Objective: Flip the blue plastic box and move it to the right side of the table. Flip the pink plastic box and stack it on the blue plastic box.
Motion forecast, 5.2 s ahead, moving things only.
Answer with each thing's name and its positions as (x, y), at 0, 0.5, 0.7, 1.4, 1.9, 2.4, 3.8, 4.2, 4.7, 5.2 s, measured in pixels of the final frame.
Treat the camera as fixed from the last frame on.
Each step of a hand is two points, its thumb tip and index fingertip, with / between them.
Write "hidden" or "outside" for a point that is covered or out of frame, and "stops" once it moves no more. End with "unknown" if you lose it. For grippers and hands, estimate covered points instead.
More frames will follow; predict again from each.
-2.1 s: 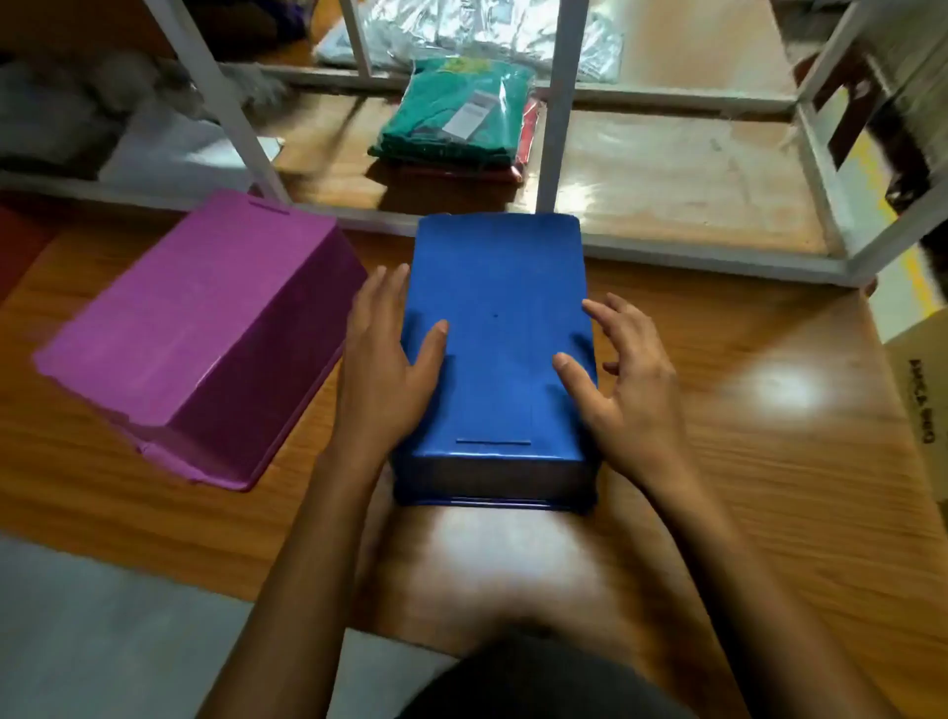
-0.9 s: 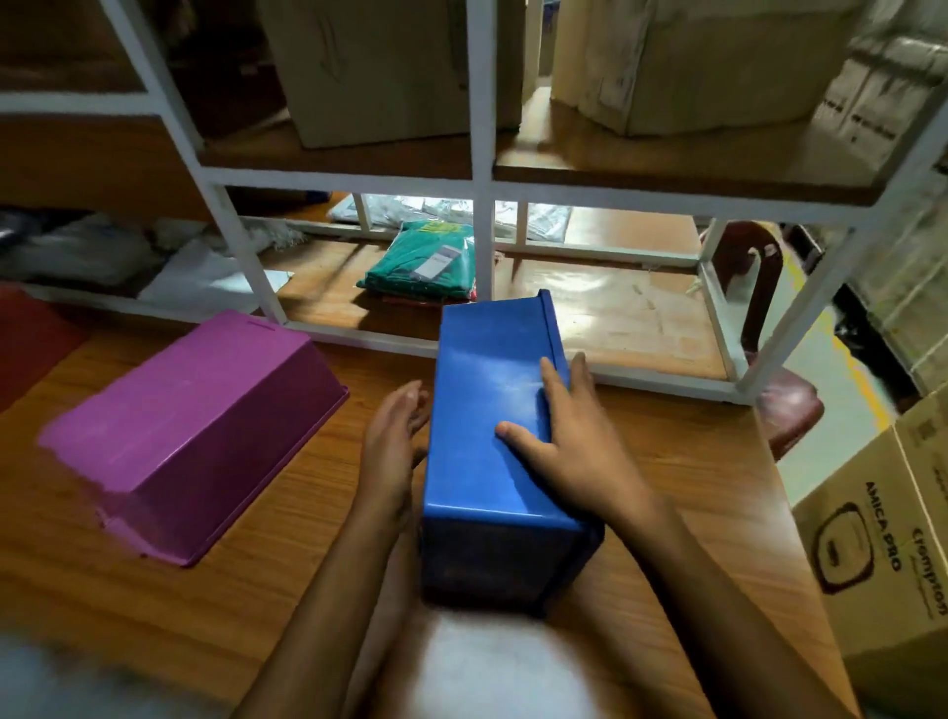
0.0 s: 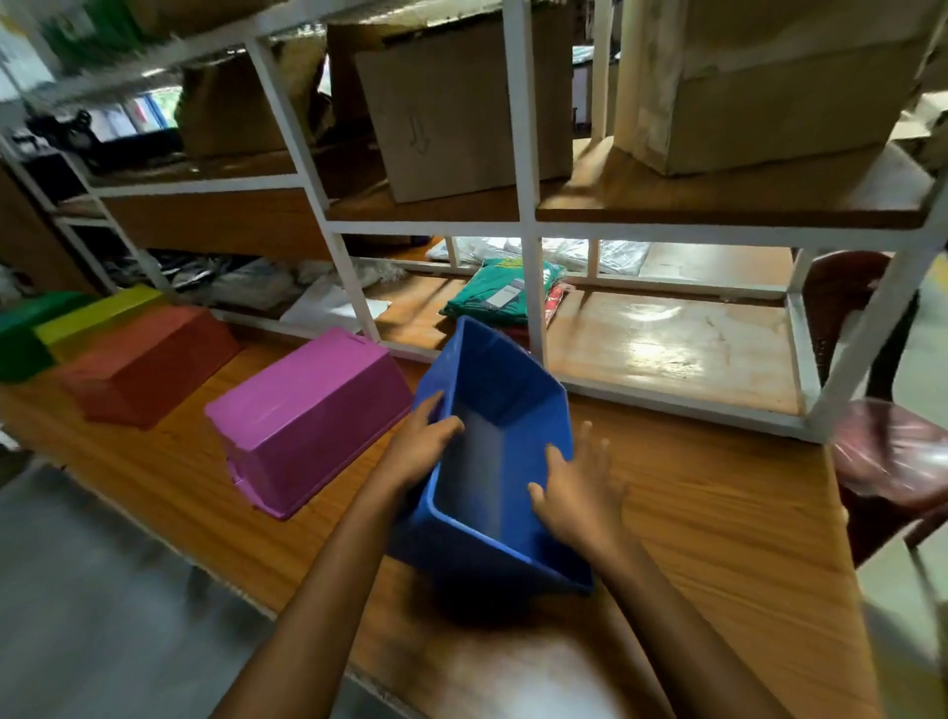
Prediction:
blue plastic box: (489, 460) (450, 472) (462, 474) (573, 494) (749, 544) (750, 495) (788, 450) stops
left hand: (462, 422)/(456, 395) (367, 468)/(381, 455) (366, 464)/(377, 457) (425, 507)/(463, 531) (617, 588)/(674, 607) (672, 468)/(717, 497) outside outside (130, 636)/(133, 585) (202, 452)/(198, 422)
right hand: (531, 486)/(543, 444) (509, 501)/(512, 475) (510, 481)/(516, 512) (595, 637)/(625, 602) outside (924, 567)/(908, 568) outside outside (204, 646)/(248, 590) (256, 456)/(285, 424)

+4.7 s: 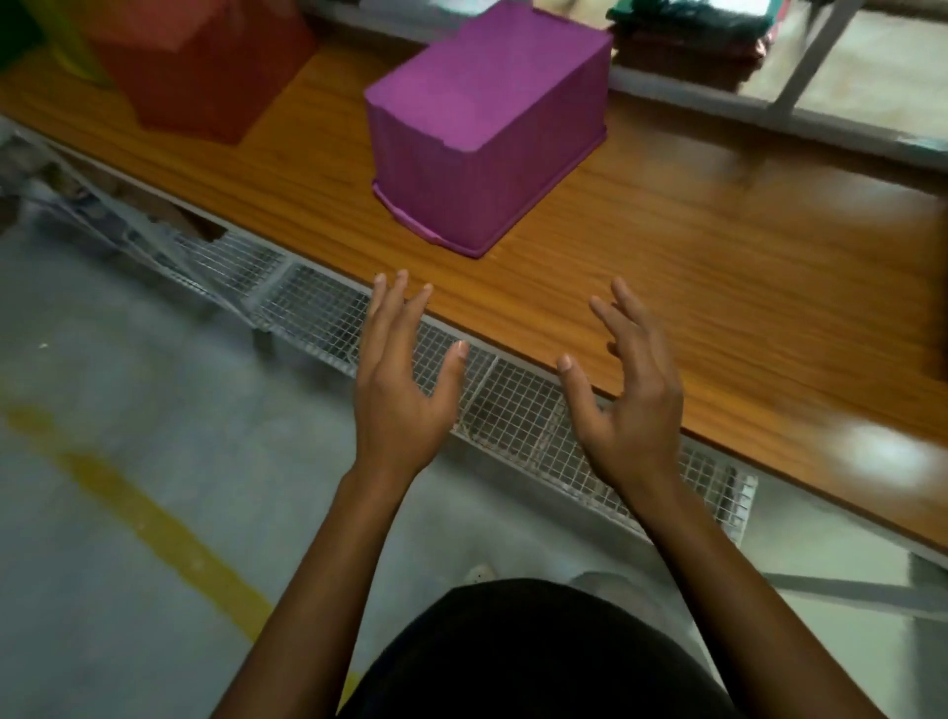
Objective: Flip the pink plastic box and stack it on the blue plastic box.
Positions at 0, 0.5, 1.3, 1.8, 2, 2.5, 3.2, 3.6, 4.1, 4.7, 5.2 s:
pink plastic box: (489, 126) (489, 126) (483, 142) (492, 119) (493, 99) (459, 82) (416, 71) (420, 92) (409, 85) (578, 88) outside
left hand: (460, 337)/(429, 287) (449, 134)/(422, 92) (474, 44)/(471, 42) (458, 21)/(466, 47) (434, 24)/(442, 45) outside outside outside (334, 32)/(352, 43) (494, 32)/(523, 15) (819, 99)/(872, 67)
right hand: (567, 352)/(592, 301) (539, 144)/(564, 104) (511, 80)/(547, 93) outside outside outside outside (459, 111)/(494, 53) (459, 69)/(465, 84) (611, 115)/(655, 106) outside

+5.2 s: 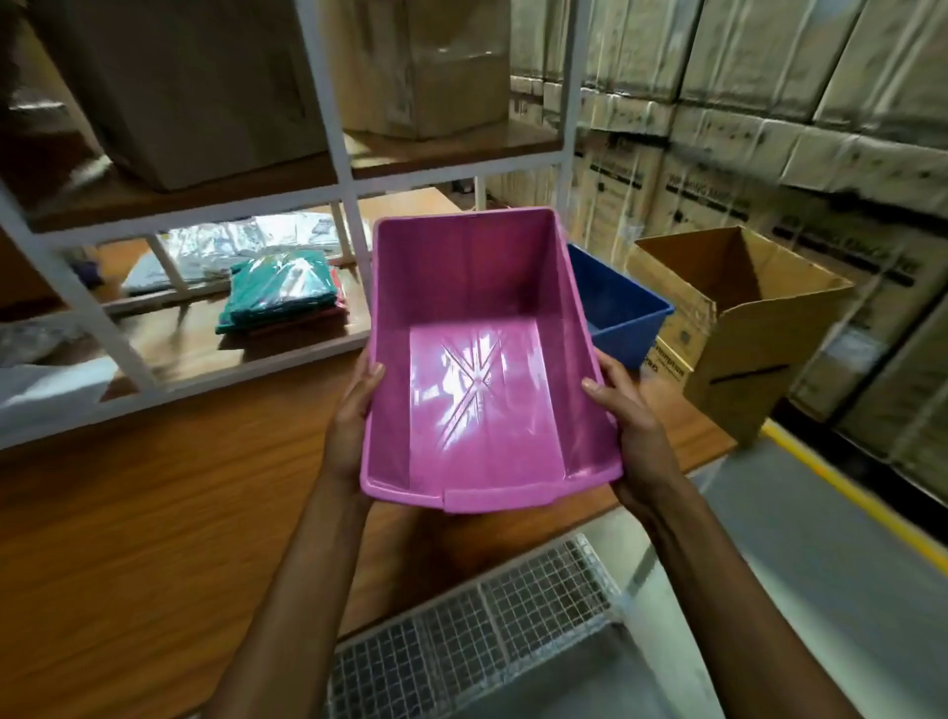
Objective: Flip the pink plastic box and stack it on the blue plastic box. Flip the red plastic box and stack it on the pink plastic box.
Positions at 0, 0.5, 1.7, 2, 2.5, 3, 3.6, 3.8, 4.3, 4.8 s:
pink plastic box: (484, 363) (578, 231) (603, 247) (596, 267) (606, 266) (606, 266) hidden hidden hidden hidden
left hand: (392, 371)/(402, 341) (497, 237)/(508, 221) (554, 231)/(555, 234) (546, 242)/(556, 249) (590, 250)/(551, 229) (570, 387)/(523, 375) outside outside outside outside
right hand: (577, 390)/(573, 354) (661, 253)/(652, 217) (656, 227)/(630, 227) (636, 249)/(620, 244) (645, 248)/(638, 225) (613, 345)/(588, 310) (347, 644)/(310, 563) outside/(161, 684) outside outside

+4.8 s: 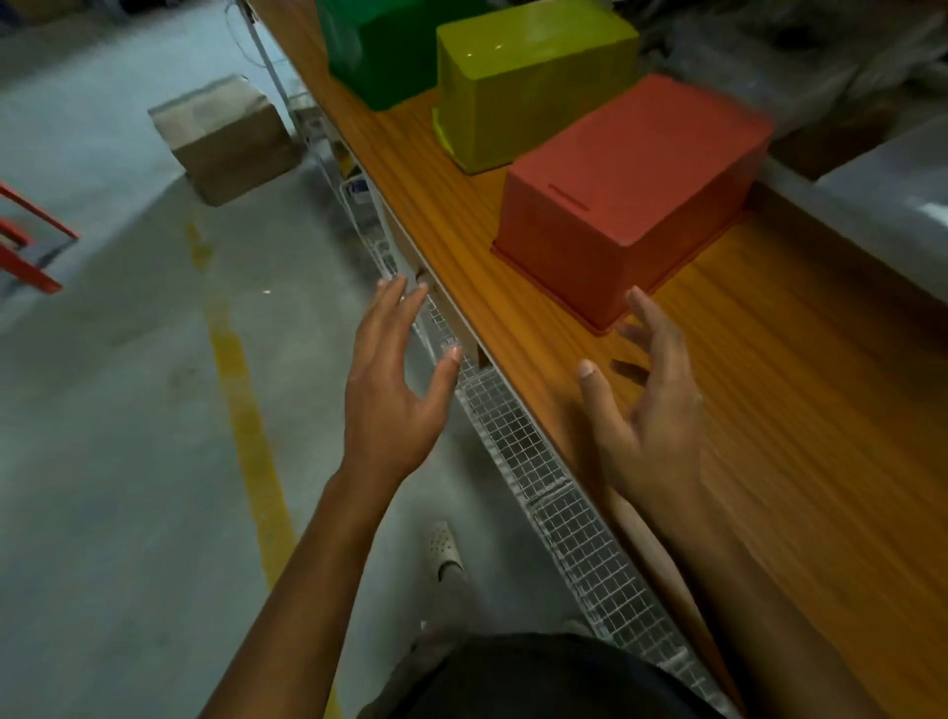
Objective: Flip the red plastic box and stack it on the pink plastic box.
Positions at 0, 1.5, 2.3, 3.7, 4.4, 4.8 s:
red plastic box: (630, 200) (638, 189) (651, 174) (637, 191) (656, 186) (686, 258)
left hand: (454, 342)/(420, 285) (622, 102)/(633, 122) (656, 78)/(674, 64) (581, 118)/(598, 128) (590, 114)/(609, 124) (616, 160)/(649, 168)
right hand: (587, 355)/(640, 287) (697, 61)/(692, 110) (715, 83)/(713, 77) (651, 211)/(686, 206) (616, 212)/(652, 208) (572, 276)/(621, 290)

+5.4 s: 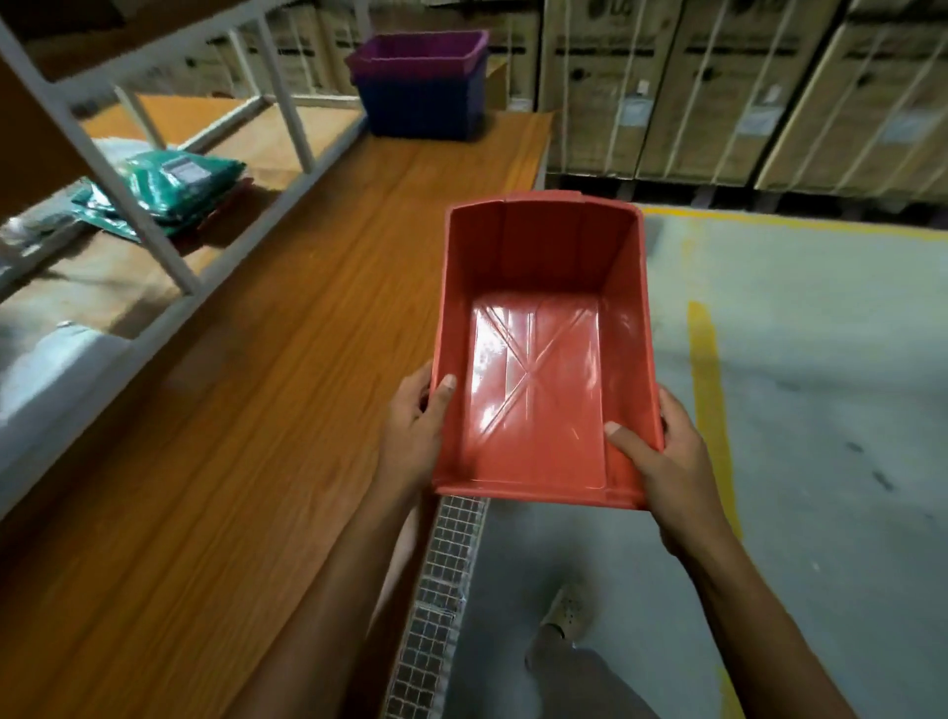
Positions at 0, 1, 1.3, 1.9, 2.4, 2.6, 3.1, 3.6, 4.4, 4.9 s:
red plastic box: (545, 353) (616, 233) (600, 161) (514, 60) (417, 18) (389, 14) (382, 83) (383, 116) (370, 104) (370, 104)
left hand: (452, 373)/(453, 354) (599, 199)/(586, 195) (581, 122)/(570, 124) (538, 17)/(527, 8) outside outside outside outside/(420, 5) (513, 29)/(491, 21) (571, 124)/(559, 124)
right hand: (607, 424)/(627, 380) (676, 219)/(713, 192) (657, 130)/(682, 113) (605, 10)/outside outside outside outside (462, 5)/(448, 0) (523, 13)/(503, 10) (558, 92)/(535, 98)

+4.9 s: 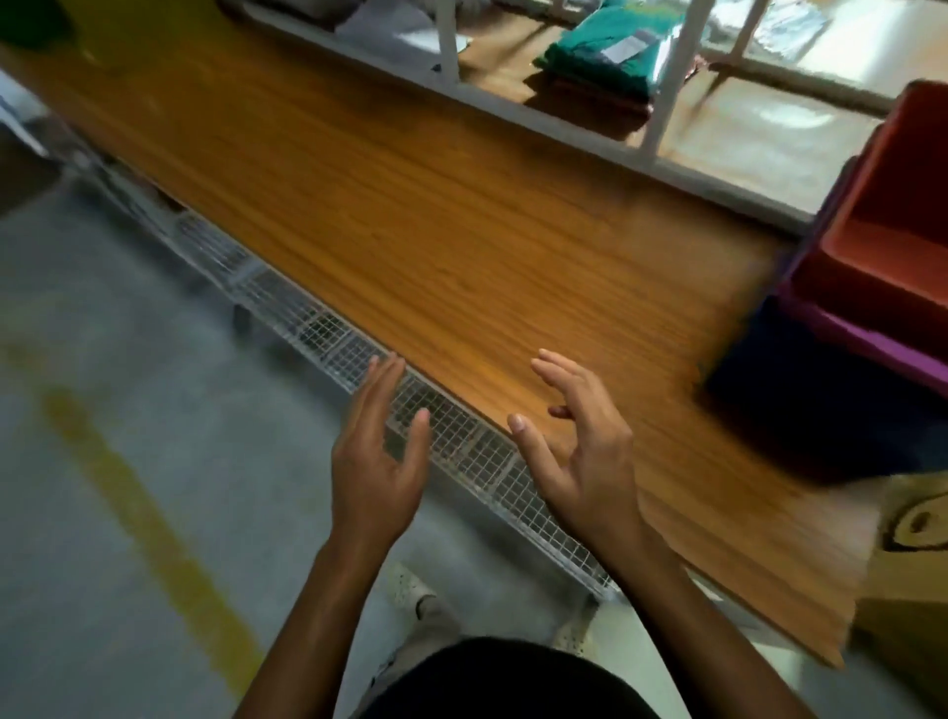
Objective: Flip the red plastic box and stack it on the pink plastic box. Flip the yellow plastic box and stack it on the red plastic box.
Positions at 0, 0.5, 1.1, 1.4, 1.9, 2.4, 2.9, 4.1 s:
yellow plastic box: (141, 30) (141, 30) (141, 30) (141, 30) (141, 30) (141, 30) (141, 30) (149, 7)
left hand: (421, 411)/(400, 360) (164, 337)/(145, 299) (29, 191)/(0, 168) outside outside outside outside outside
right hand: (517, 412)/(530, 364) (229, 334)/(250, 295) (86, 169)/(99, 145) (46, 113)/(53, 96) outside outside outside outside

